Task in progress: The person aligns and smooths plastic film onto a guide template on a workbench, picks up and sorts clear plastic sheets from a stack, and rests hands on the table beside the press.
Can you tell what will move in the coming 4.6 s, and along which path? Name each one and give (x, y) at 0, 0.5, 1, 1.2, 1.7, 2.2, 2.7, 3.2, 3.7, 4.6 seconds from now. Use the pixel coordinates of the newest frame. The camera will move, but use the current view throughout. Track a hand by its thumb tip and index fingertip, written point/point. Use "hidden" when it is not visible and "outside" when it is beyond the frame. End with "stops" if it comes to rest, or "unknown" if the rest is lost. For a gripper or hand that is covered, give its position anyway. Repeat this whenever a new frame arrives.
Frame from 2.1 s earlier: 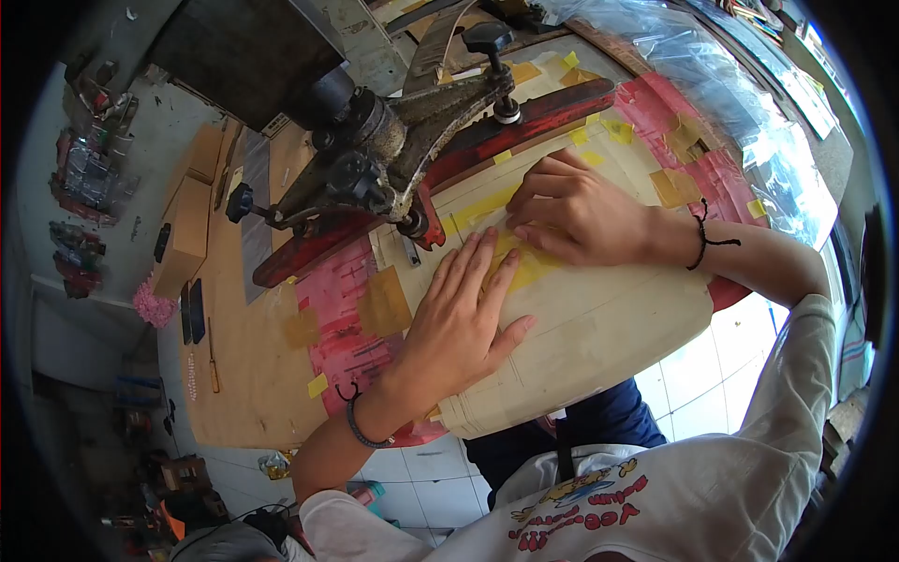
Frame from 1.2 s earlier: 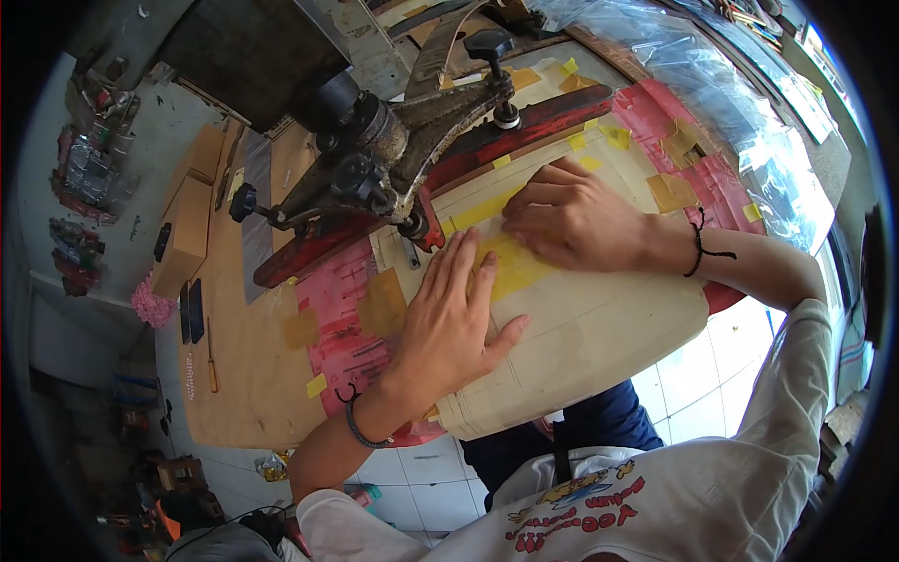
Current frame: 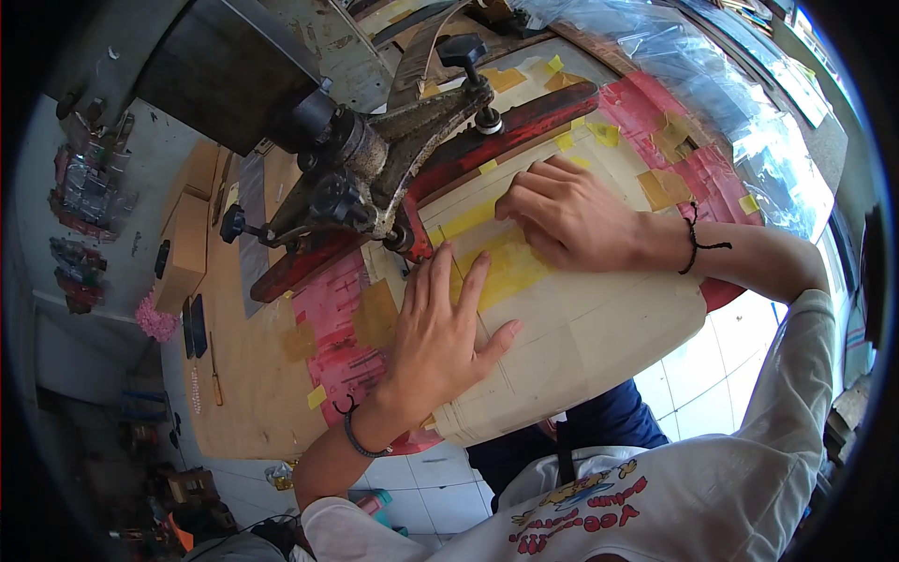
clear plastic sheet: (520, 264) (521, 268) (517, 264) (526, 265) (530, 266) (529, 267) (530, 266) (531, 270) (533, 271) (514, 283)
left hand: (512, 324)/(480, 254) (517, 333)/(499, 258) (477, 305)/(463, 251) (488, 314)/(468, 262) (487, 312)/(457, 255) (474, 303)/(460, 250) (477, 304)/(472, 254) (472, 298)/(467, 251) (511, 324)/(480, 252) (530, 347)/(505, 268)
right hand: (528, 229)/(512, 219) (533, 253)/(516, 241) (530, 325)/(496, 282) (521, 322)/(488, 269) (528, 326)/(508, 298) (523, 306)/(500, 289) (523, 303)/(500, 288) (521, 302)/(505, 291) (526, 301)/(505, 290) (531, 302)/(507, 290)

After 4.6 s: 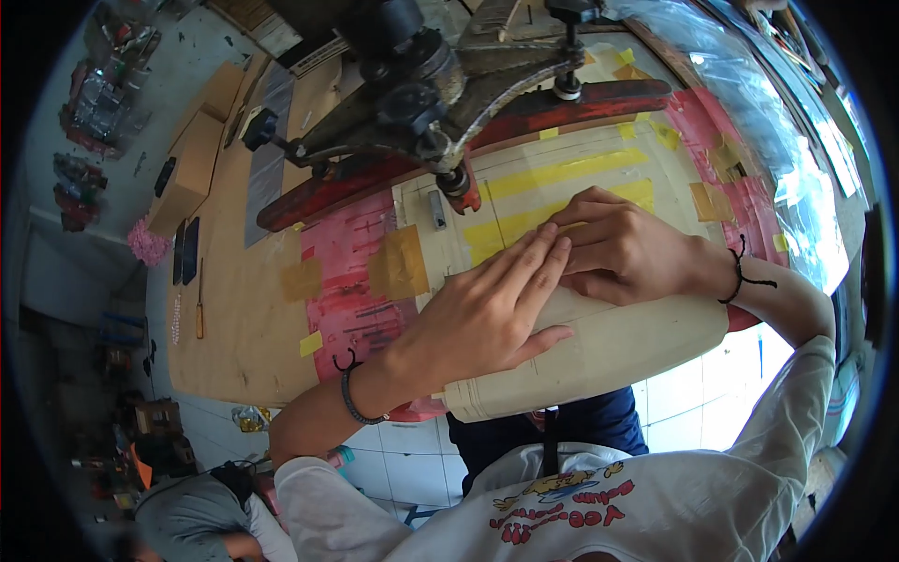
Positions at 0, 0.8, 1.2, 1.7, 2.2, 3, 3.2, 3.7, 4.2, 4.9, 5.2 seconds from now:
clear plastic sheet: (565, 257) (545, 254) (545, 254) (546, 254) (546, 250) (544, 247) (543, 245) stops
left hand: (567, 328)/(562, 238) (559, 319)/(566, 250) (557, 317)/(569, 252) (553, 316)/(568, 244) (552, 315)/(557, 228) (548, 306)/(553, 221) (549, 301)/(552, 215) (549, 302)/(543, 212) unknown
right hand: (576, 281)/(554, 263) (578, 292)/(561, 286) (578, 299)/(562, 292) (578, 295)/(562, 286) (576, 275)/(551, 258) (571, 267)/(546, 249) (567, 264)/(543, 244) (567, 261)/(540, 234) stops

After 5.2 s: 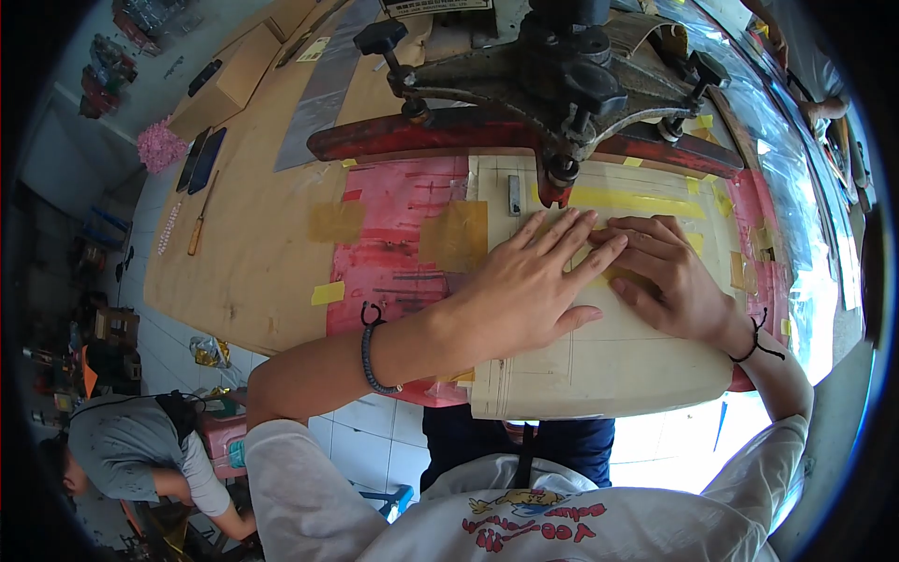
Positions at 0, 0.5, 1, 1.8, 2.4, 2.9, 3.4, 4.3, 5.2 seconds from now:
left hand: (597, 316)/(622, 230) (593, 315)/(615, 234) (591, 314)/(615, 234) (585, 314)/(619, 236) (583, 313)/(618, 236) (592, 315)/(607, 225) (593, 318)/(596, 225) (590, 301)/(599, 216) (594, 299)/(577, 213)

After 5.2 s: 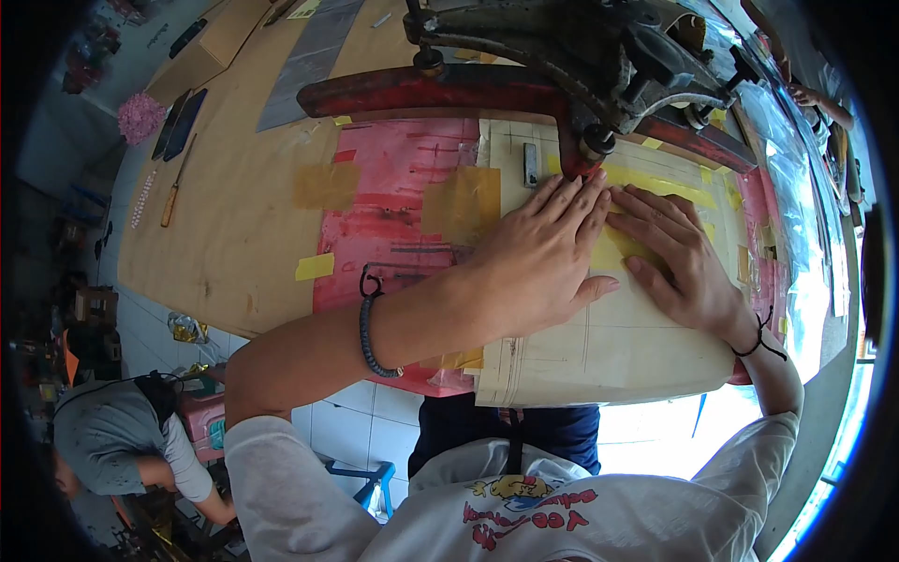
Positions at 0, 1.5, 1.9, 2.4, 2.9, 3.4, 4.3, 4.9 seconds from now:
left hand: (612, 283)/(598, 190) (611, 287)/(603, 192) (606, 283)/(608, 192) (601, 282)/(609, 194) (606, 309)/(605, 198) (596, 373)/(605, 351) (599, 346)/(597, 332) (598, 341)/(599, 327)

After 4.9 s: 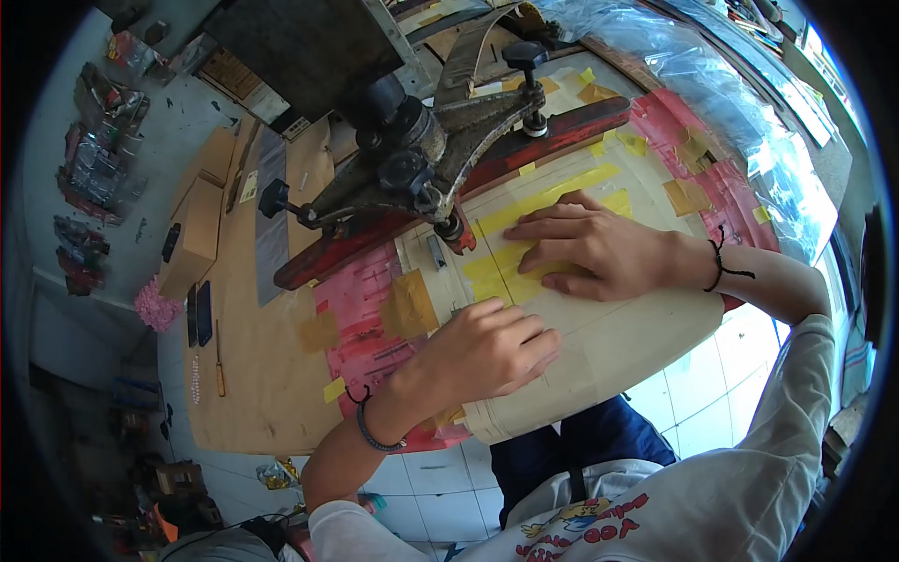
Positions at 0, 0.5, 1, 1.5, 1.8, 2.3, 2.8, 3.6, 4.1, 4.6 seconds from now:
left hand: (546, 356)/(541, 345) (548, 353)/(544, 344) (550, 352)/(543, 342) (549, 350)/(543, 342) (548, 351)/(544, 341) (548, 351)/(544, 341) (549, 353)/(544, 341) (551, 353)/(545, 340) (550, 344)/(542, 333) (551, 337)/(556, 306)
right hand: (556, 282)/(534, 269) (555, 284)/(532, 269) (555, 283)/(535, 268) (554, 281)/(534, 267) (553, 281)/(534, 266) (553, 280)/(534, 267) (554, 281)/(534, 266) (555, 286)/(525, 264) (553, 267)/(537, 244) (555, 246)/(572, 238)

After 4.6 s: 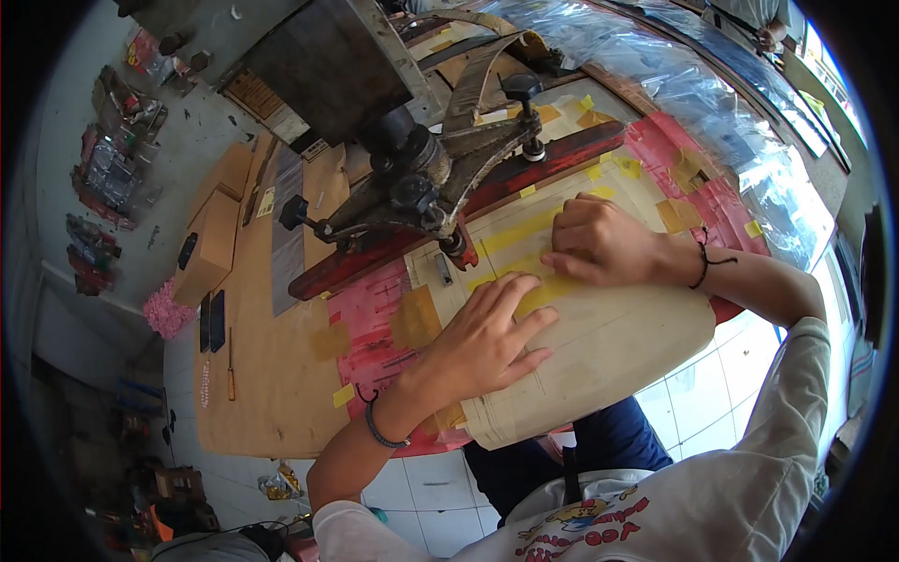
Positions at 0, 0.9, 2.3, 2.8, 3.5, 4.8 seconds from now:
clear plastic sheet: (544, 271) (566, 298) (733, 72) (697, 104) hidden hidden
clear plastic sheet: hidden hidden (821, 297) (790, 304) hidden (556, 261)
left hand: (547, 347)/(551, 318) (553, 344)/(560, 301) unknown
right hand: (551, 263)/(568, 256) (562, 357)/(565, 333) (846, 272)/(837, 276) (825, 284)/(819, 279) unknown

